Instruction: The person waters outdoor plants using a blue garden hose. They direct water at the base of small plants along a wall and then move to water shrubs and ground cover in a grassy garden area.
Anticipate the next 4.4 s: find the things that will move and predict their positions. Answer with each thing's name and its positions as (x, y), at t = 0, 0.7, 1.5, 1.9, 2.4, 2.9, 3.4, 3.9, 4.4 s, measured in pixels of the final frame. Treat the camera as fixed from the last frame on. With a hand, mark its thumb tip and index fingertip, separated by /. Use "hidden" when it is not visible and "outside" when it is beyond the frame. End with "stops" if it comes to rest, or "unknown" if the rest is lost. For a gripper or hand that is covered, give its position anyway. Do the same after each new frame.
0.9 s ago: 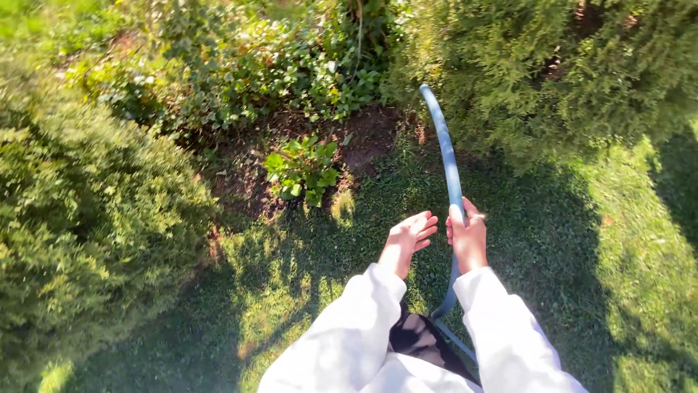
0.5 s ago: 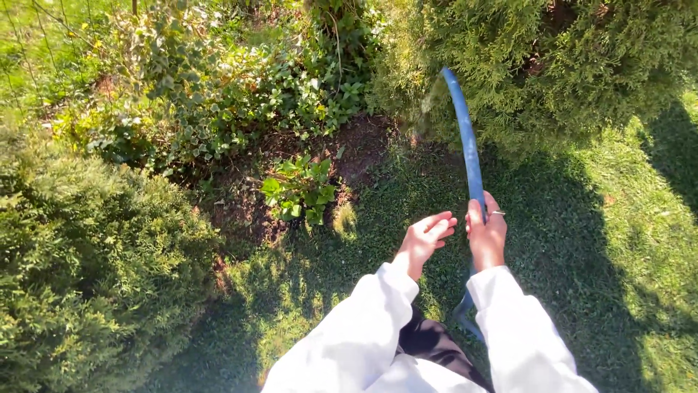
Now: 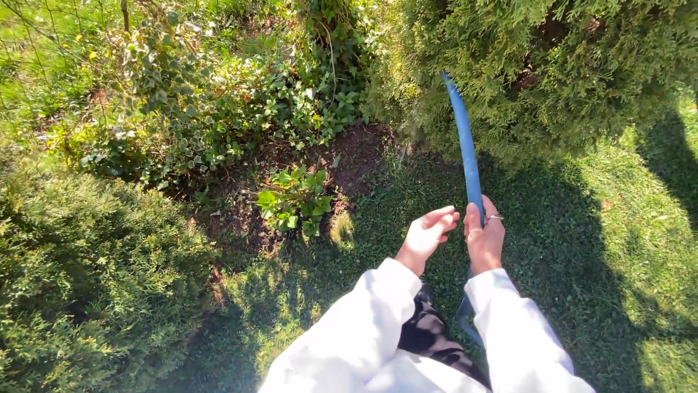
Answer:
blue garden hose: (473, 188) (481, 204) (491, 230) (449, 203) (437, 175) (424, 187) (385, 208) (374, 232) (376, 255)
left hand: (452, 216)/(453, 208) (482, 227)/(475, 213) (491, 257)/(485, 244) (450, 226)/(447, 214) (425, 219)/(428, 209) (401, 228)/(406, 220) (365, 245)/(374, 235) (353, 270)/(357, 258) (380, 304)/(382, 285)
right hand: (472, 205)/(477, 198) (486, 227)/(481, 230) (486, 260)/(480, 258) (449, 230)/(446, 222) (433, 191)/(438, 182) (422, 205)/(424, 201) (389, 229)/(387, 225) (379, 251)/(382, 240) (384, 273)/(382, 258)

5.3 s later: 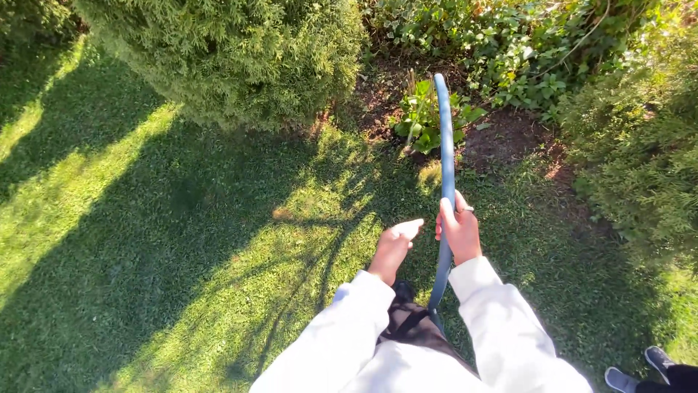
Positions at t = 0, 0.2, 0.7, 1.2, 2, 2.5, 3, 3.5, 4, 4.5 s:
blue garden hose: (448, 186) (442, 190) (419, 197) (430, 166) (422, 51) outside (407, 47) (406, 56) (415, 68) (375, 74)
left hand: (407, 234)/(421, 218) (414, 235)/(422, 222) (422, 225)/(421, 216) (445, 262)/(450, 232) (446, 200)/(441, 213) (443, 64)/(433, 81) (417, 171)/(407, 174) (393, 39)/(402, 45) (370, 86)/(374, 82) (380, 83)/(377, 83)
right hand: (443, 201)/(448, 191) (436, 206)/(442, 197) (414, 215)/(419, 202) (431, 180)/(431, 168) (415, 40)/(418, 27) outside (396, 30)/(403, 26) (404, 63)/(410, 56) (413, 73)/(419, 71) (368, 95)/(374, 87)

